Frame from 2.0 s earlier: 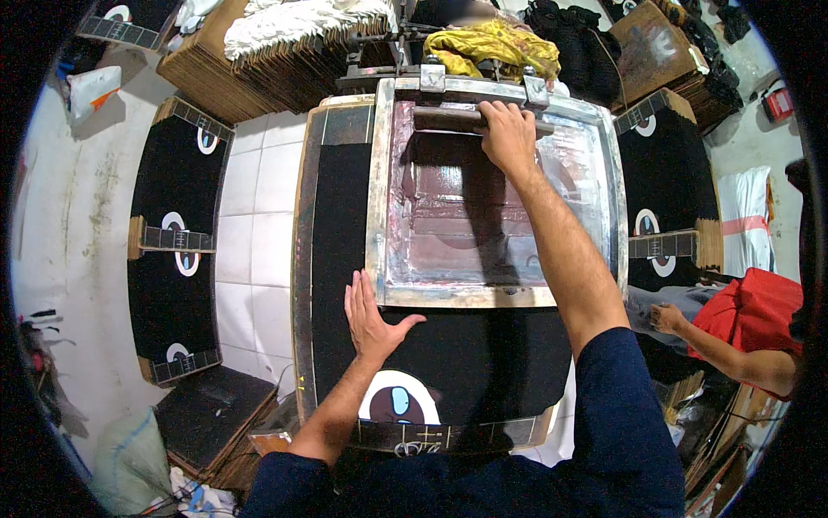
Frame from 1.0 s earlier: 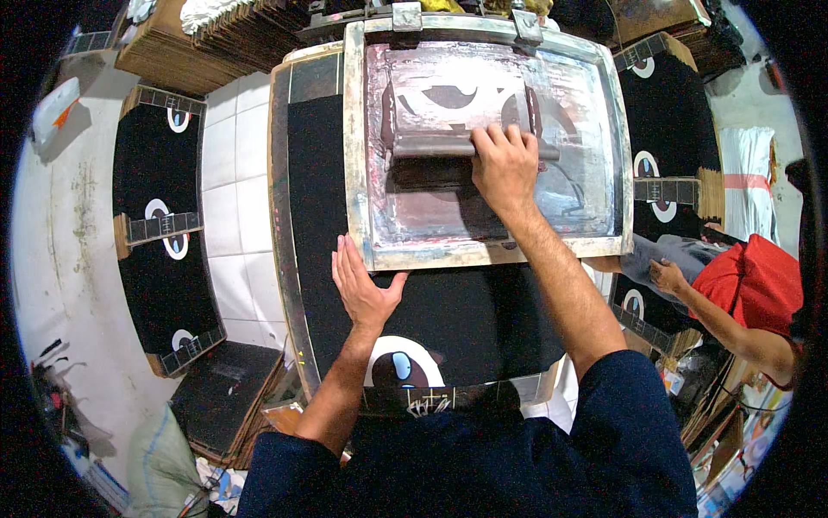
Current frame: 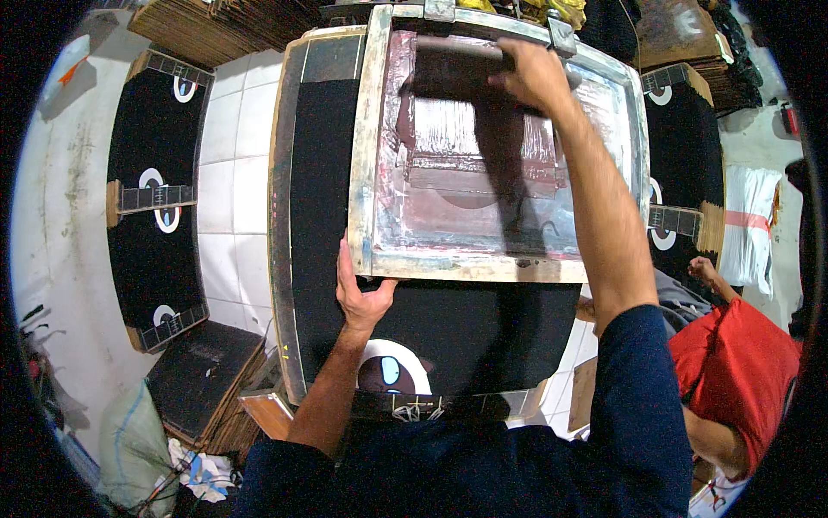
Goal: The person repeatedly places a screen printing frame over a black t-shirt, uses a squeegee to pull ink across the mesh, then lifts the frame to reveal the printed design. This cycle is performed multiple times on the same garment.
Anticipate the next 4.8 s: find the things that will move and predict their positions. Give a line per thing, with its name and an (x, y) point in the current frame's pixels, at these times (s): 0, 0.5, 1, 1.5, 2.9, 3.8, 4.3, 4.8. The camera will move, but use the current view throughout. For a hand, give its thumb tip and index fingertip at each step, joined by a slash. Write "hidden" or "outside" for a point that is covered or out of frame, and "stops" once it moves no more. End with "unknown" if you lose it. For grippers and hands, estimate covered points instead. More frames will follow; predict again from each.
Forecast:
wooden screen printing frame: (498, 149) (505, 150) (562, 168) outside outside outside (648, 2) (668, 3)
squeegee: (485, 54) (490, 162) (567, 118) hidden hidden hidden hidden hidden
board with black printed shirt: hidden hidden hidden hidden (239, 425) (370, 233) (453, 251) (430, 250)
left hand: (398, 271)/(342, 241) (399, 264)/(349, 235) (408, 243)/(287, 185) (305, 311)/(307, 314) (277, 456)/(273, 460) (256, 360)/(271, 366) (296, 346)/(301, 356) (316, 371)/(294, 362)
right hand: (494, 81)/(498, 52) (503, 181)/(500, 153) (586, 183)/(610, 144) unknown

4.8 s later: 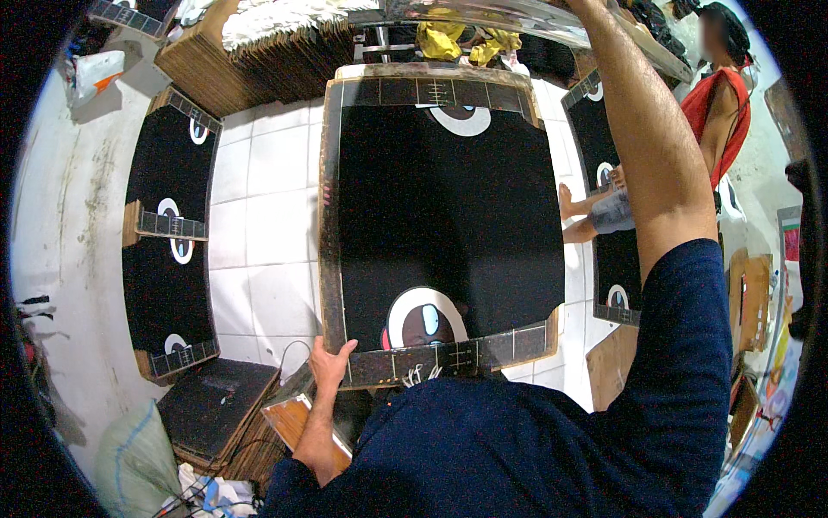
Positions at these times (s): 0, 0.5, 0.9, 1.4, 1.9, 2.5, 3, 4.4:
wooden screen printing frame: (543, 19) (526, 12) (521, 80) (490, 136) (484, 139) (485, 141) (486, 150) (483, 137)
squeegee: hidden hidden (506, 44) (478, 107) (451, 83) (469, 122) (479, 94) (479, 117)
left hand: (355, 340)/(332, 339) (354, 329)/(321, 325) (378, 178)/(375, 167) (417, 219)/(379, 203) (429, 233)/(385, 196) (426, 232)/(384, 195) (419, 237)/(379, 199) (428, 234)/(387, 194)
right hand: outside outside (539, 68)/(540, 46) (489, 118)/(482, 101) (452, 92)/(449, 73) (475, 128)/(468, 116) (479, 100)/(480, 83) (484, 123)/(483, 108)

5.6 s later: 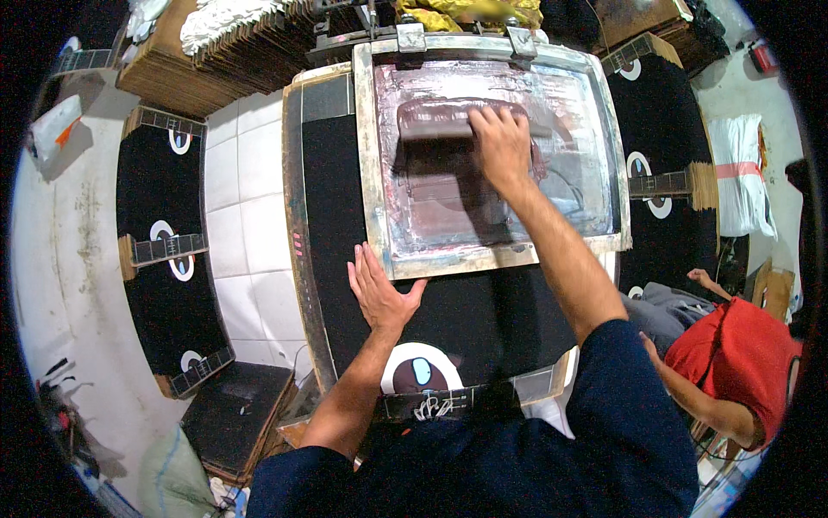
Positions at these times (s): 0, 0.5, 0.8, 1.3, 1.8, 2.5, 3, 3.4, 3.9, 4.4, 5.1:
wooden screen printing frame: hidden (486, 160) (489, 156) (491, 155) (493, 153) (484, 147) (489, 149) (497, 161) (559, 11) outside outside
squeegee: (474, 128) (465, 96) (469, 115) (475, 145) (479, 146) (465, 69) (477, 151) (515, 198) outside hidden hidden
board with black printed shirt: hidden hidden hidden hidden hidden hidden hidden hidden hidden (353, 279) (274, 306)
right hand: (482, 127)/(470, 107) (476, 102)/(465, 86) (476, 127)/(468, 104) (485, 146)/(476, 131) (486, 151)/(479, 136) (476, 90)/(468, 66) (497, 162)/(483, 140) (519, 216)/(519, 186) unknown

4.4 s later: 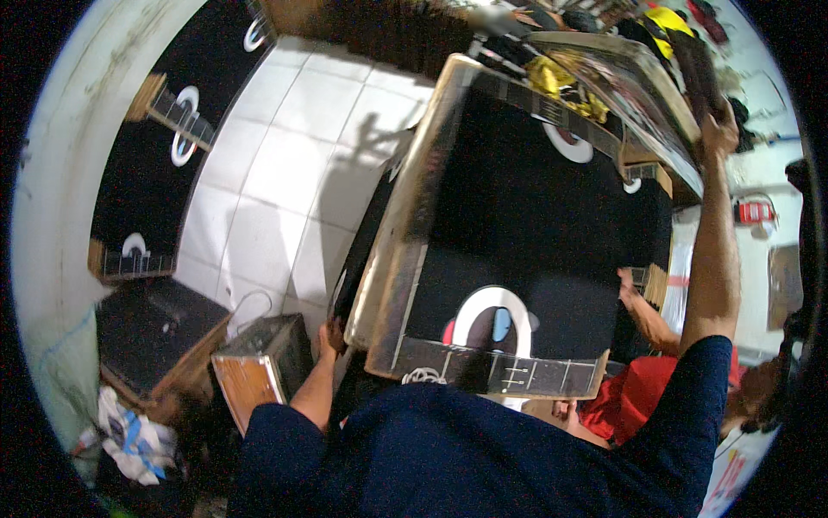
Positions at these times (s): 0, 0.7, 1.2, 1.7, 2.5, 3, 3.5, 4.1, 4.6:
wooden screen printing frame: (627, 104) (627, 97) (650, 115) (662, 129) (664, 140) (663, 140) (661, 141) (617, 182) (558, 181)
squeegee: (699, 80) (697, 70) (689, 60) (687, 81) hidden hidden hidden (613, 175) (560, 144)
board with black printed shirt: (366, 240) (364, 197) (464, 241) (422, 220) (490, 240) (483, 238) (484, 237) (521, 245) (521, 245)
left hand: (332, 325)/(331, 317) (327, 219)/(321, 228) (549, 364)/(567, 346) (291, 301)/(261, 305) (372, 303)/(349, 301) (369, 316)/(338, 301) (362, 307)/(326, 289) (495, 151)/(507, 159) (479, 242)/(461, 193)
right hand: (704, 106)/(716, 93) (702, 98)/(716, 87) (689, 68)/(702, 56) (688, 92)/(702, 82) (697, 91)/(709, 77) (703, 73)/(716, 63) (717, 79)/(726, 72) (617, 191)/(627, 176) (558, 157)/(563, 139)

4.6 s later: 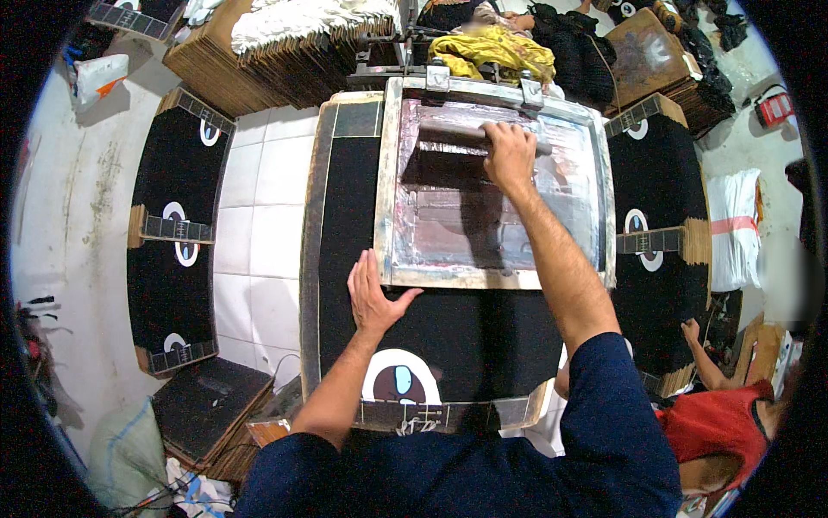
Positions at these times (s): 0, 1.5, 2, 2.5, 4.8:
wooden screen printing frame: (494, 185) (492, 188) (487, 183) (488, 183) (533, 43)
squeegee: (484, 137) (481, 187) (487, 159) (475, 105) outside
left hand: (416, 290)/(370, 251) (412, 284)/(371, 243) (413, 287)/(381, 253) (408, 287)/(382, 254) (322, 380)/(321, 379)
right hand: (490, 153)/(484, 129) (489, 196)/(485, 180) (490, 168)/(493, 146) (481, 123)/(481, 101) outside

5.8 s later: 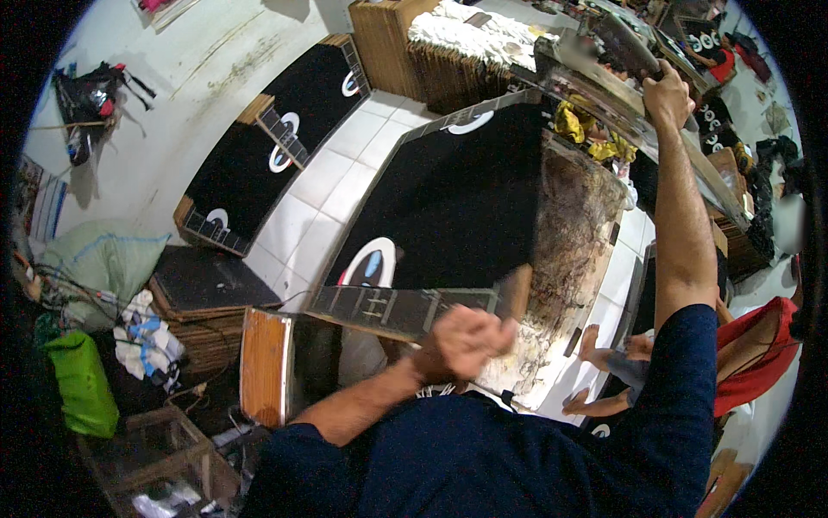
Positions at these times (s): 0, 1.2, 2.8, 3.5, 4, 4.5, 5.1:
wooden screen printing frame: (627, 129) (628, 130) hidden (640, 125) (579, 200) (567, 208) (566, 213)
squeegee: (634, 52) hidden hidden (645, 66) (571, 204) (568, 179) (562, 197)
board with black printed shirt: (440, 214) (509, 263) (498, 260) (506, 243) (502, 254) stops
left hand: (491, 337)/(510, 323) (362, 272)/(359, 288) (368, 291)/(345, 268) (385, 284)/(359, 256) (463, 194)/(480, 211) (479, 253)/(467, 204) (480, 255)/(467, 205)
right hand: (649, 78)/(658, 60) (657, 93)/(663, 80) (669, 60)/(671, 50) (660, 95)/(664, 79) (567, 220)/(577, 198) (561, 190)/(569, 181) (565, 205)/(567, 190)

